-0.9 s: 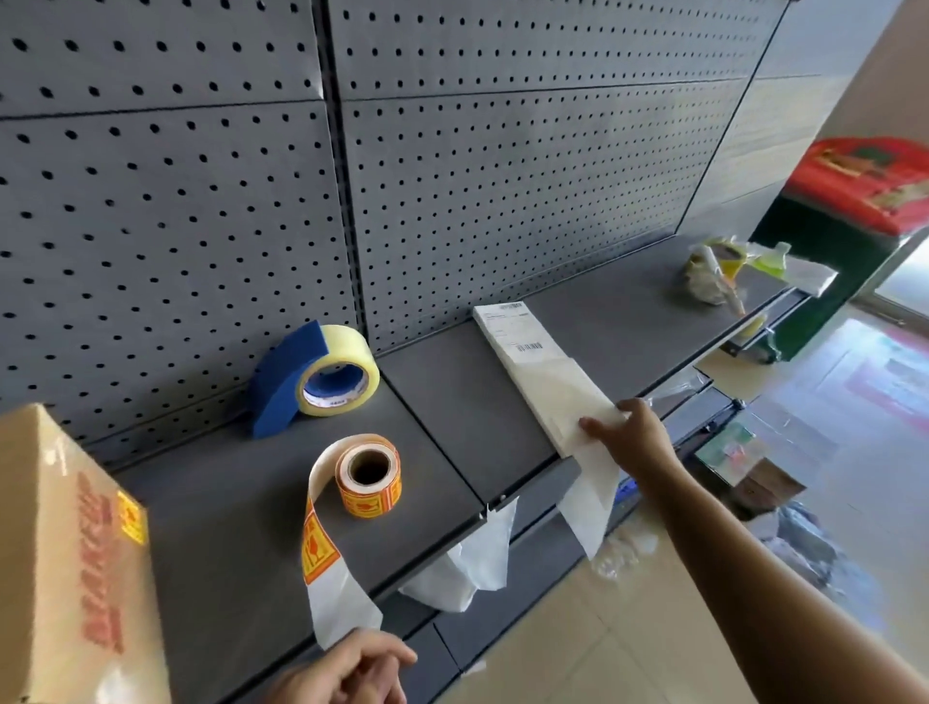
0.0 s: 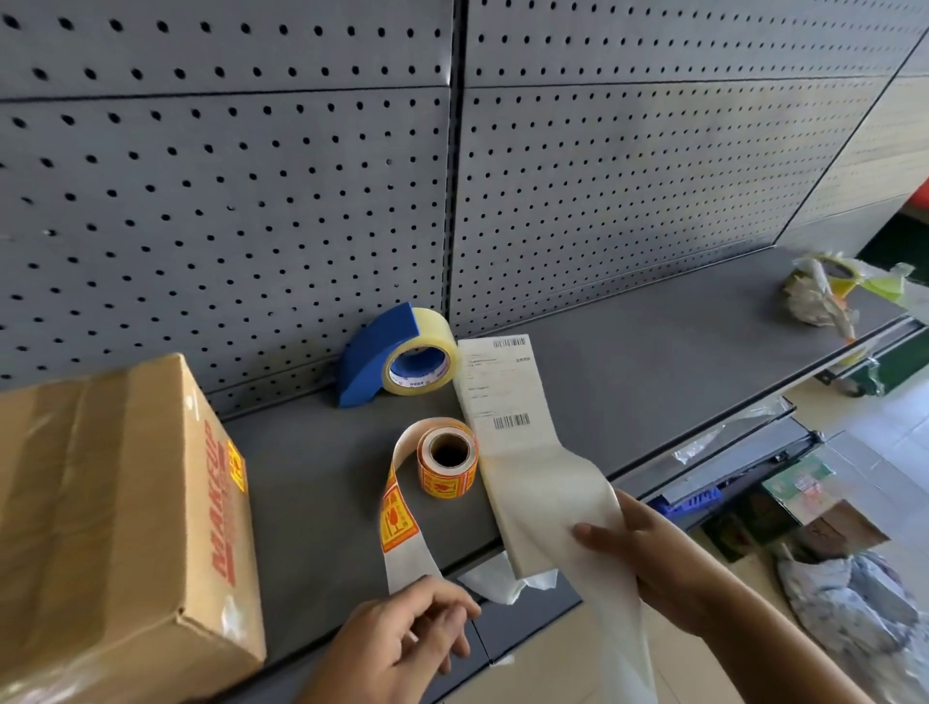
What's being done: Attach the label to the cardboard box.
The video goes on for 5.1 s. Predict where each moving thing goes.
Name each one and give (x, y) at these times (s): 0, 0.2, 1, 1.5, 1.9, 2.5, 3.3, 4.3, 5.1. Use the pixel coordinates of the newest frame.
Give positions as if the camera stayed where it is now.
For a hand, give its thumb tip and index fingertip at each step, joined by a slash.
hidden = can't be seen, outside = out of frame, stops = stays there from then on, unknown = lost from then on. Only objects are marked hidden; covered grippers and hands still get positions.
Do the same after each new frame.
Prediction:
white shipping label with barcodes: (504, 389) (496, 387) (485, 385) (489, 387) (499, 362) (505, 360) (514, 355) (602, 253) (459, 343)
folded stack of labels with backing paper: (534, 472) (520, 471) (516, 486) (524, 482) (527, 455) (532, 454) (533, 451) (531, 435) (6, 665)
left hand: (466, 602)/(482, 603) (460, 595)/(476, 598) (472, 525)/(490, 539) (488, 457)/(498, 467) (480, 412)/(481, 427) (501, 397)/(499, 406) (499, 418)/(503, 416) (481, 435)/(490, 455) (399, 330)/(451, 353)
right hand: (574, 534)/(567, 494) (554, 536)/(560, 511) (501, 429)/(492, 415) (515, 442)/(510, 437) (539, 392)/(533, 390) (521, 402)/(515, 393) (554, 362)/(548, 363) (670, 181)/(662, 187) (492, 343)/(487, 349)

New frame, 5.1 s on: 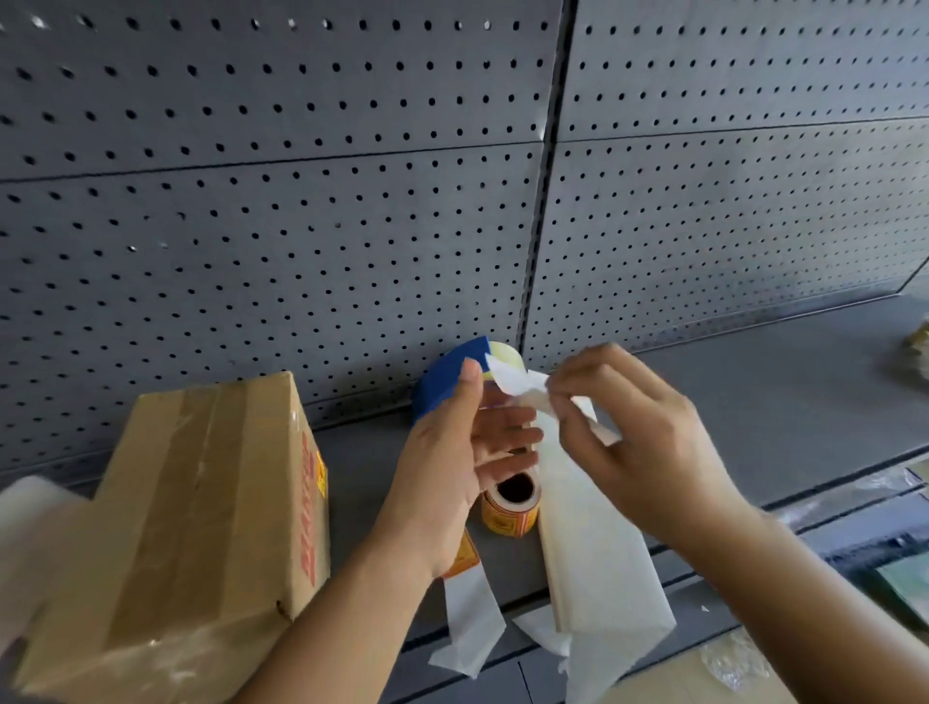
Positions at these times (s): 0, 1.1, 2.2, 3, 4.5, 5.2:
white shipping label with barcodes: (534, 386) (198, 469) (220, 495) (212, 498) (160, 498) (170, 512)
left hand: (478, 370)/(524, 393) (52, 471)/(74, 502) (131, 478)/(97, 520) (158, 469)/(157, 402) (110, 589)/(142, 482) outside/(47, 551)
right hand: (567, 390)/(560, 394) (235, 419)/(248, 468) (241, 452)/(286, 471) (171, 475)/(188, 400) (134, 582)/(149, 470) outside/(272, 483)

